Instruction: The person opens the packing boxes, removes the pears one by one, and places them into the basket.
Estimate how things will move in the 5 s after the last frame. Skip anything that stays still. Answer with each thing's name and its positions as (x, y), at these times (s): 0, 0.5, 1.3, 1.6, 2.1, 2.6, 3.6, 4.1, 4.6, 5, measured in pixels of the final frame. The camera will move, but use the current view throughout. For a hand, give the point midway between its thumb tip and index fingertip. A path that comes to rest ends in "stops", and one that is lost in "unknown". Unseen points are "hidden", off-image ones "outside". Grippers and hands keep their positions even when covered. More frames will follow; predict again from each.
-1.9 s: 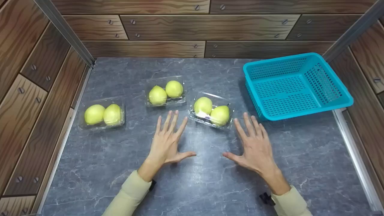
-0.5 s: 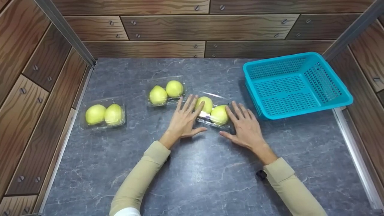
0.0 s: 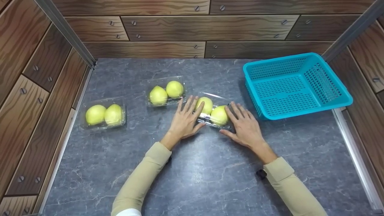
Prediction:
clear plastic clamshell box: (212, 112) (212, 112) (210, 117) (208, 120) (205, 124) (203, 128) stops
yellow-green pear: (220, 115) (220, 116) (218, 121) (216, 123) (213, 129) (211, 132) stops
right hand: (228, 122) (228, 122) (226, 127) (225, 129) (222, 135) (221, 139) (225, 142) (229, 137) stops

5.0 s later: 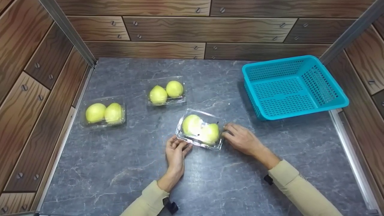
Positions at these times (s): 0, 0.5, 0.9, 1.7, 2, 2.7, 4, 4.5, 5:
left hand: (188, 140) (191, 142) (193, 142) (196, 144) (197, 144) (197, 143) stops
right hand: (229, 137) (230, 137) (229, 139) (227, 144) (225, 145) (221, 149) stops

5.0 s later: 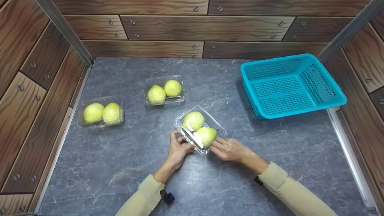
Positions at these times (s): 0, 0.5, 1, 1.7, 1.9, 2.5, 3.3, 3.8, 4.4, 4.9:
clear plastic clamshell box: (200, 130) (201, 130) (200, 130) (202, 128) (202, 128) (204, 127) (204, 127) (205, 128) (207, 130) (209, 131)
yellow-green pear: (206, 137) (206, 137) (205, 139) (206, 139) (206, 139) (206, 139) (206, 138) (209, 139) (213, 140) (217, 141)
left hand: (195, 141) (195, 141) (194, 142) (190, 137) (188, 133) (184, 122) (189, 116) (190, 122) (192, 128) (193, 133)
right hand: (217, 148) (217, 147) (225, 139) (232, 135) (233, 134) (237, 131) (238, 130) (239, 125) (240, 120) (240, 115)

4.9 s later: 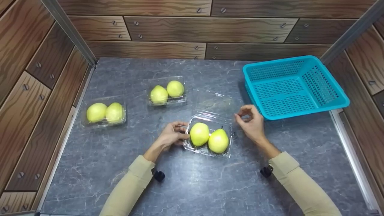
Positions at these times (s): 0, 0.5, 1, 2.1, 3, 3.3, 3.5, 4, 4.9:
left hand: (195, 134) (197, 140) stops
right hand: (242, 116) (241, 111) (239, 109) (235, 109) (233, 111) (232, 112) (233, 111) (237, 117) (232, 134)

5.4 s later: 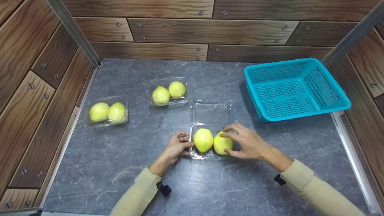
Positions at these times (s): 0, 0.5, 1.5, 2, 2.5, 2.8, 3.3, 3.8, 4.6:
yellow-green pear: (223, 143) (223, 143) (222, 143) (221, 143) (222, 143) (223, 141) (227, 136) (244, 121) (270, 105)
right hand: (228, 146) (227, 150) (224, 149) (221, 149) (222, 149) (223, 147) (229, 142) (244, 128) (269, 111)

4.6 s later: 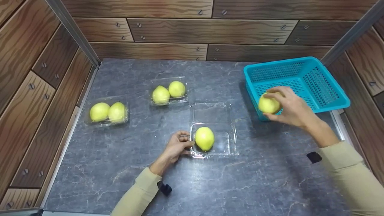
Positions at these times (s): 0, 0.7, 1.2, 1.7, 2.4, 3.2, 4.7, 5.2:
yellow-green pear: (269, 104) (284, 98) (290, 97) (293, 98) (299, 101) (300, 103) hidden (305, 103)
right hand: (268, 110) (282, 101) (289, 100) (292, 99) (297, 100) (299, 101) (276, 96) (261, 102)

